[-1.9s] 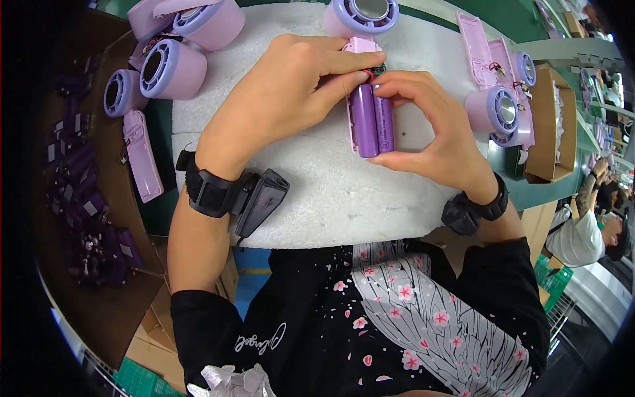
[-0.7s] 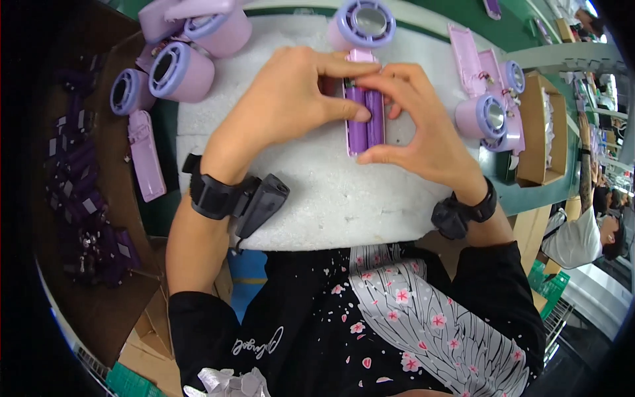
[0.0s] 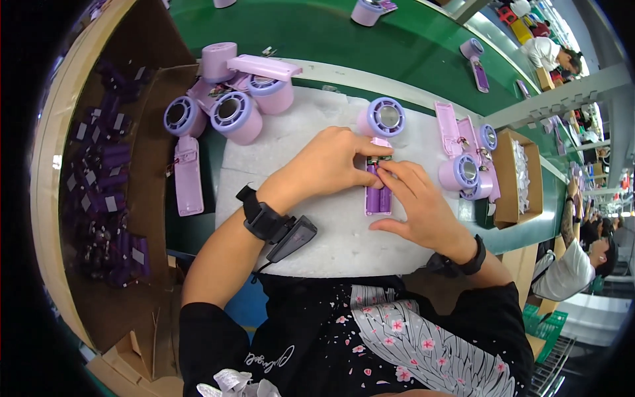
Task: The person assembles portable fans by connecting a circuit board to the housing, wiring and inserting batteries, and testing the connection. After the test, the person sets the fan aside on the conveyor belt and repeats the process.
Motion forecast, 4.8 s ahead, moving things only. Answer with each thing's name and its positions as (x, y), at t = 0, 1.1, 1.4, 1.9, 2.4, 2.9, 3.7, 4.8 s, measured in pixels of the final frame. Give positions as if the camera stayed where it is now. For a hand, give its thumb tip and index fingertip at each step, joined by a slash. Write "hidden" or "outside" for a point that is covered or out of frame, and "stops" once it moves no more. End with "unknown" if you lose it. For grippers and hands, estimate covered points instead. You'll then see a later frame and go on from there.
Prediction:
lilac portable fan with open pink handle: (380, 152) (438, 36) stops
purple two-cell battery pack: (378, 195) (436, 49) stops
lilac portable fan with open pink handle: hidden outside outside outside outside (414, 211) (415, 186) (432, 163)
left hand: (374, 185)/(390, 149) (229, 61)/(253, 34) outside outside outside (388, 175)/(393, 181) (121, 168)/(106, 168) (420, 181)/(421, 147)
right hand: (380, 208)/(379, 176) (405, 184)/(406, 173) (408, 174)/(410, 166) (420, 142)/(424, 136) (417, 151)/(420, 143) (417, 197)/(418, 154) (419, 188)/(431, 151) (440, 156)/(442, 144)

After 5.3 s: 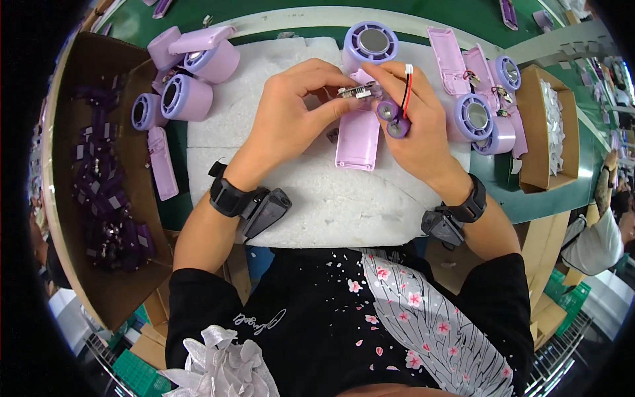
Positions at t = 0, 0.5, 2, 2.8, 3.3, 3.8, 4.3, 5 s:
lilac portable fan with open pink handle: (364, 93) (361, 103) (363, 103) (365, 104) (367, 105) (370, 103) (368, 97) (399, 65)
purple two-cell battery pack: (393, 118) (392, 120) (396, 112) (399, 122) (398, 125) (406, 113) (418, 107) (425, 113)
left hand: (347, 105)/(349, 84) (349, 115)/(343, 99) (356, 126)/(349, 119) (357, 128)/(355, 97) (351, 116)/(363, 89) (347, 107)/(371, 94) (354, 114)/(376, 93) (393, 73)/(398, 65)
right hand: (374, 100)/(370, 78) (367, 110)/(370, 95) (372, 106)/(381, 93) (372, 114)/(379, 100) (374, 114)/(381, 100) (381, 108)/(389, 96) (388, 99)/(392, 92) (403, 96)/(407, 89)

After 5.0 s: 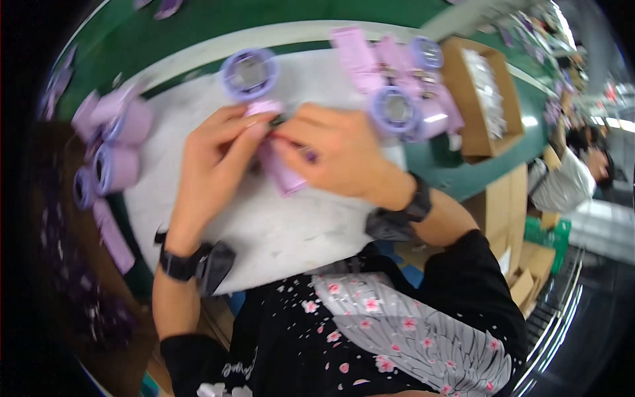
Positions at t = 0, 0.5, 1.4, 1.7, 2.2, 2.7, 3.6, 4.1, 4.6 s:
lilac portable fan with open pink handle: (266, 117) (241, 128) (245, 146) (247, 146) (250, 156) (247, 155) (232, 154) (229, 156) (222, 168)
purple two-cell battery pack: (309, 155) (303, 164) (294, 181) (291, 183) (289, 168) (287, 159) (272, 186) (274, 183) (266, 198)
left hand: (260, 129)/(269, 115) (234, 153)/(242, 127) (238, 173)/(250, 140) (238, 173)/(251, 142) (240, 179)/(251, 147) (241, 180)/(251, 152) (224, 179)/(233, 150) (228, 177)/(236, 150) (220, 189)/(227, 159)
right hand: (281, 146)/(284, 137) (260, 162)/(266, 159) (264, 175)/(269, 174) (260, 180)/(267, 178) (261, 163)/(250, 137) (260, 170)/(244, 147) (287, 204)/(286, 188) (294, 197)/(293, 186) (288, 217)/(285, 208)

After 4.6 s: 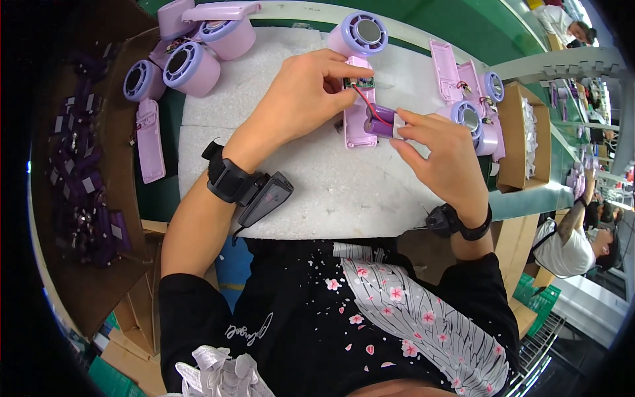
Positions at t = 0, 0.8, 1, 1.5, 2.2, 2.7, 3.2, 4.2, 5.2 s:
lilac portable fan with open pink handle: (359, 77) (363, 81) (358, 71) (373, 59) (362, 66) (359, 66) (374, 77) (376, 83) (374, 88)
purple two-cell battery pack: (383, 121) (388, 126) (382, 116) (395, 103) (395, 109) (389, 111) (405, 141) (380, 131) (379, 127)
left hand: (348, 93)/(366, 74) (349, 97)/(367, 78) (351, 88)/(369, 70) (361, 75)/(377, 55) (353, 82)/(368, 60) (351, 82)/(366, 62) (364, 94)/(380, 72) (365, 90)/(382, 73) (369, 94)/(387, 78)
right hand: (401, 142)/(402, 133) (402, 143)/(405, 136) (403, 133)/(404, 128) (414, 123)/(417, 119) (480, 105)/(484, 95) (393, 118)/(396, 94) (413, 160)/(393, 93) (386, 156)/(383, 107) (384, 154)/(387, 132)

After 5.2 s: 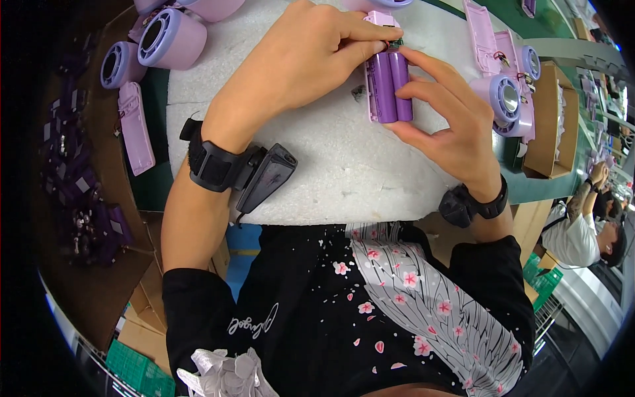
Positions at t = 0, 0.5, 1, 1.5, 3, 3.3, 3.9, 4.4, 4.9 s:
lilac portable fan with open pink handle: (383, 38) (384, 33) (388, 36) (389, 38) (388, 43) (378, 31) (369, 61) (362, 60) (364, 18)
purple two-cell battery pack: (390, 86) (387, 81) (393, 82) (395, 84) (394, 78) (388, 67) (384, 95) (386, 92) (374, 42)
left hand: (376, 44)/(398, 26) (389, 61)/(412, 36) (387, 64)/(389, 35) (387, 67)/(392, 34) (384, 77)/(389, 40) (392, 70)/(419, 24) (384, 87)/(391, 41) (381, 76)/(394, 33) (374, 35)/outside
right hand: (397, 118)/(401, 90) (392, 114)/(412, 95) (401, 110)/(429, 97) (399, 113)/(428, 92) (406, 111)/(421, 78) (392, 94)/(399, 35) (400, 65)/(398, 59) (401, 75)/(399, 55) (390, 67)/(393, 26)

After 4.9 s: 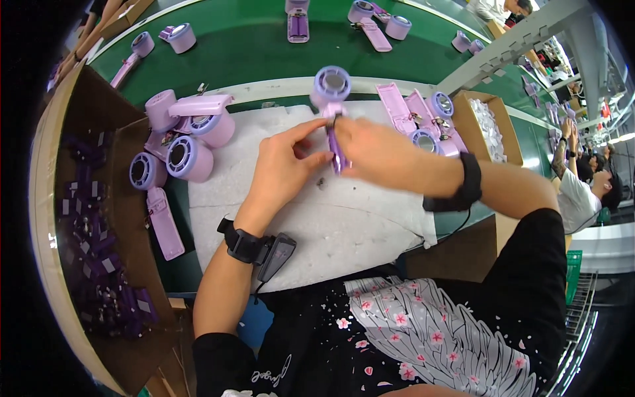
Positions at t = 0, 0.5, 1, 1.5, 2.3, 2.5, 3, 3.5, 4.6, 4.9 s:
lilac portable fan with open pink handle: (334, 116) (365, 30) (365, 30) (365, 30) (365, 30) (365, 30) (365, 30) hidden hidden hidden
purple two-cell battery pack: (338, 152) (383, 47) (383, 47) (383, 47) (383, 47) (383, 47) (383, 47) hidden hidden hidden
lilac portable fan with open pink handle: (368, 24) (372, 30) (316, 169) (345, 248) (361, 208) (364, 198) (372, 181) (364, 152) (359, 156) (365, 155)
purple two-cell battery pack: hidden hidden hidden hidden (98, 227) (132, 205) (401, 180) (378, 170) (370, 181) (384, 174)
left hand: (330, 161)/(326, 126) (313, 165)/(314, 143) (297, 175)/(296, 160) (92, 226)/(82, 219) (68, 224)/(72, 214) (86, 229)/(93, 206) (377, 185)/(366, 156) (348, 181)/(345, 156) (327, 183)/(338, 174) (351, 177)/(357, 163)
right hand: (349, 175)/(344, 143) (373, 49)/(387, 45) (353, 179)/(372, 171) (356, 260)/(370, 248) (363, 235)/(375, 229) (371, 225)/(376, 213) (377, 202)/(389, 179) (367, 168)/(376, 156) (360, 178)/(359, 165) (362, 181)/(370, 166)

